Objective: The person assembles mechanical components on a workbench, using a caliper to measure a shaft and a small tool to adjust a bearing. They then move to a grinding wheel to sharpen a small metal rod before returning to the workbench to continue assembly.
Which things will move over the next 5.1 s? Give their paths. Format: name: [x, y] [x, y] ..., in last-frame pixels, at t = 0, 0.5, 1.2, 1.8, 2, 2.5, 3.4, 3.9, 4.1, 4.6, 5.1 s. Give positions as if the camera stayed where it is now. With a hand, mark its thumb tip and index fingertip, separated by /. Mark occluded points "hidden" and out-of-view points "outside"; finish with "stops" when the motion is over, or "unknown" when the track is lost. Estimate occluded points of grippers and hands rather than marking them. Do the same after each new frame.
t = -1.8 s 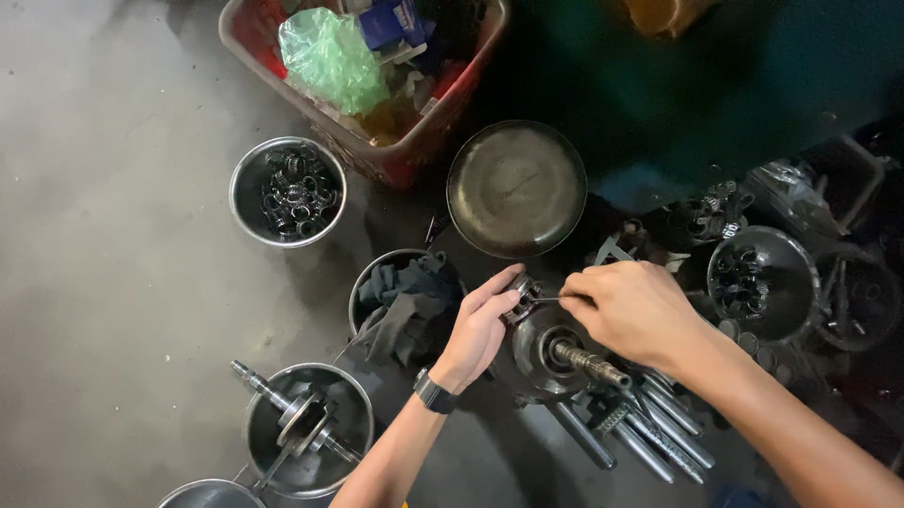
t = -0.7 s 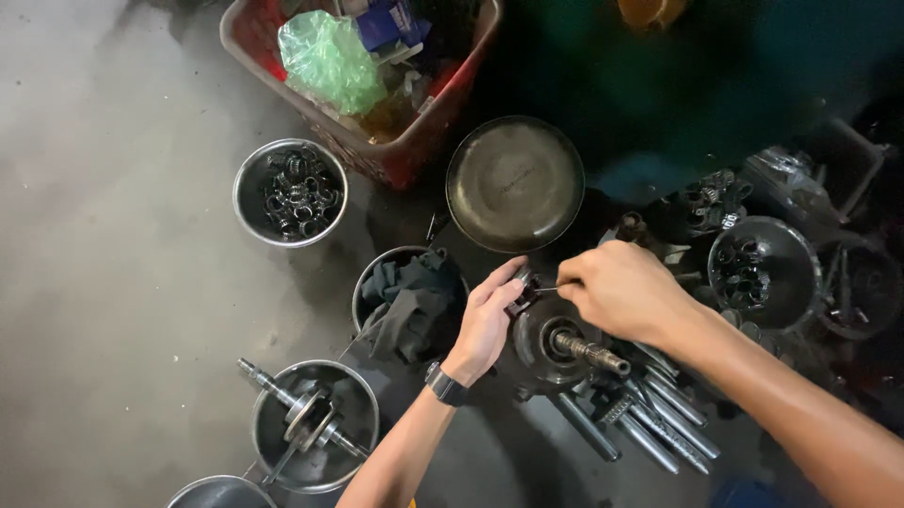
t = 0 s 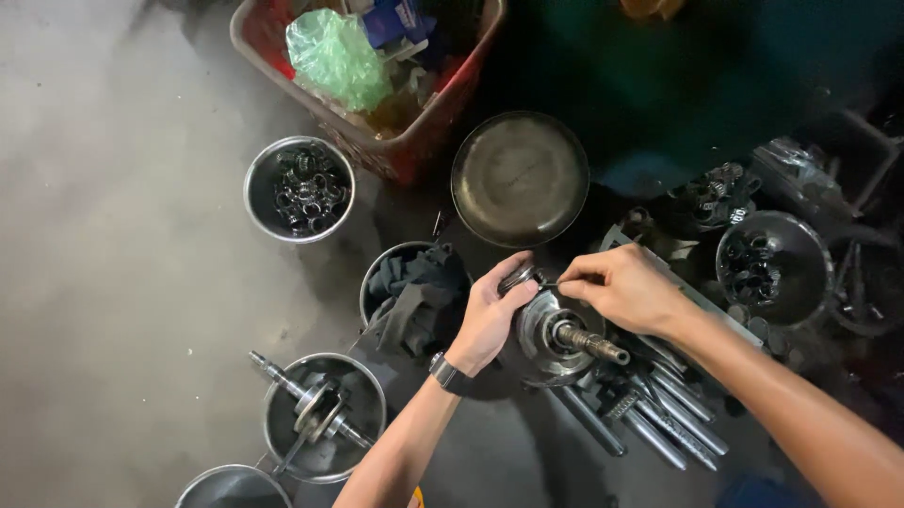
left hand: [532, 286]/[532, 255] [517, 289]/[530, 255] [516, 288]/[529, 256] [516, 288]/[528, 256] [515, 288]/[530, 257] [529, 289]/[531, 258] [513, 289]/[528, 255] stops

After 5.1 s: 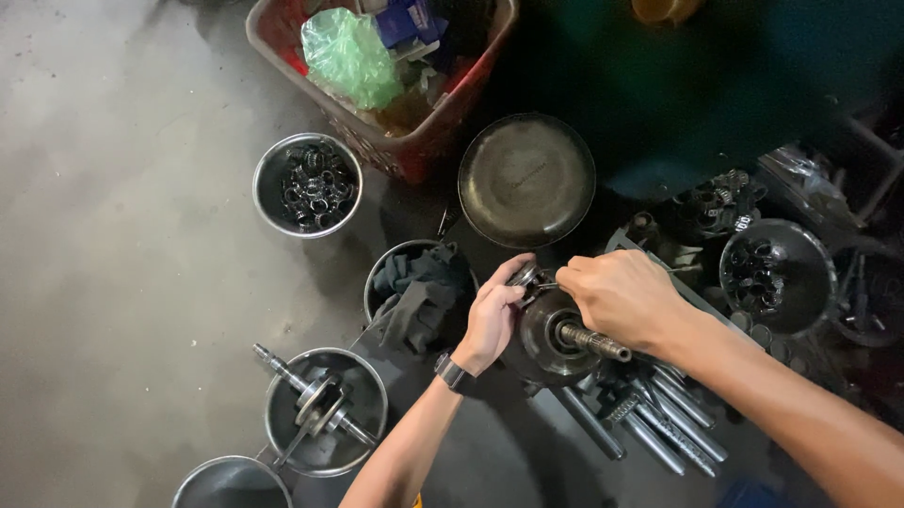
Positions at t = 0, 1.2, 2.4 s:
thin metal pick tool: [552, 285] [555, 283] [758, 347]
left hand: [517, 290]/[532, 256] [532, 289]/[534, 258] [517, 260]/[534, 259]
right hand: [573, 289]/[575, 288] [569, 290]/[568, 285] [781, 365]/[742, 355]

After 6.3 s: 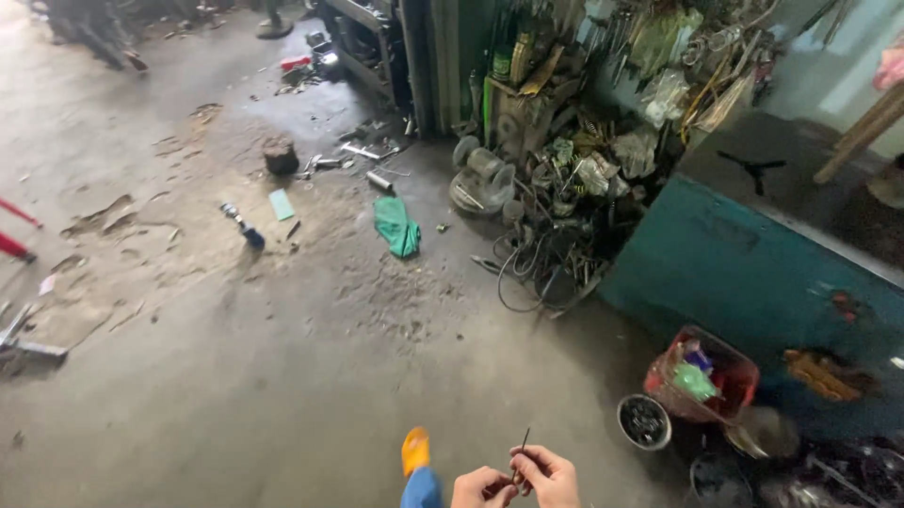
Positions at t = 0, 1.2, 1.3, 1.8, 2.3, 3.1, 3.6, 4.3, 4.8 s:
thin metal pick tool: [521, 454] [519, 226] [519, 218] [505, 221] [509, 205] [498, 205] [491, 201] stops

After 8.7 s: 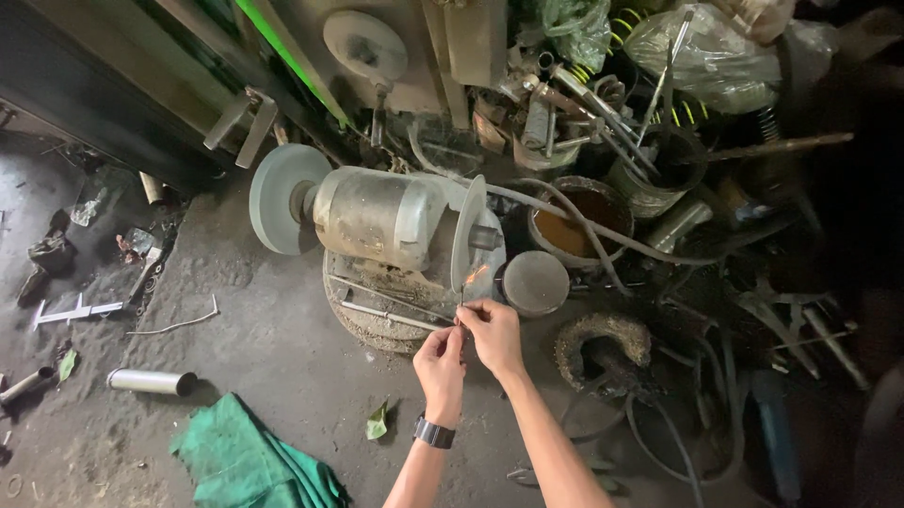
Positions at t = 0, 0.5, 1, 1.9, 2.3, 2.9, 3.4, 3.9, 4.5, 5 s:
thin metal pick tool: [459, 309] [467, 318] [510, 371] [501, 355] [471, 314] [465, 310] [475, 320] [473, 314] [463, 310] [481, 310]
left hand: [455, 330]/[462, 332] [464, 338]/[472, 340] [499, 389]/[506, 389] [493, 375]/[507, 385] [468, 338]/[483, 340] [459, 333]/[474, 334] [477, 347]/[485, 344] [468, 337]/[481, 337] [460, 330]/[472, 331] [475, 341]/[483, 339]
right hand: [461, 309]/[460, 313] [471, 318]/[469, 317] [511, 377]/[511, 373] [499, 358]/[504, 353] [474, 316]/[475, 317] [465, 312]/[467, 315] [476, 327]/[479, 326] [473, 318]/[475, 318] [463, 311]/[465, 311] [484, 324]/[480, 323]

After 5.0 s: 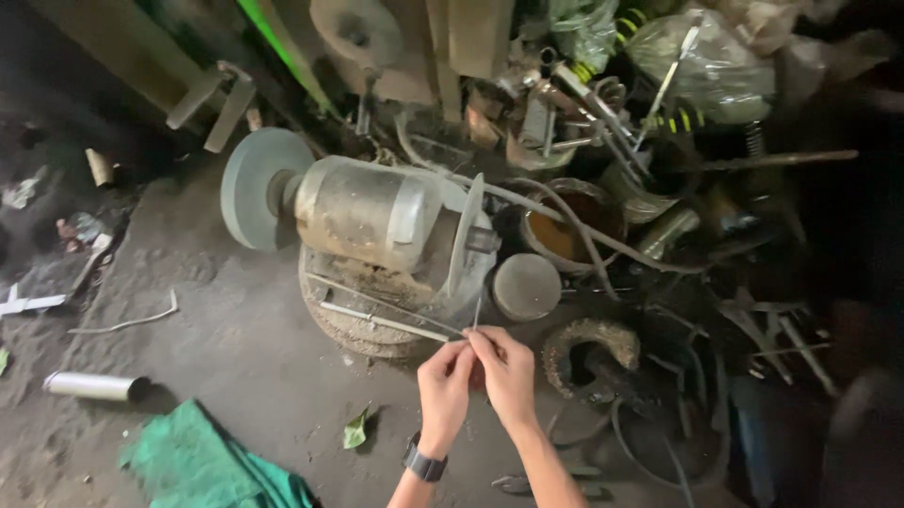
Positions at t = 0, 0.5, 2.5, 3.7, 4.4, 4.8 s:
thin metal pick tool: [476, 319] [639, 203] hidden hidden hidden hidden
left hand: [470, 352]/[477, 349] [377, 275]/[370, 270] unknown
right hand: [480, 335]/[475, 332] [640, 228]/[640, 219] unknown

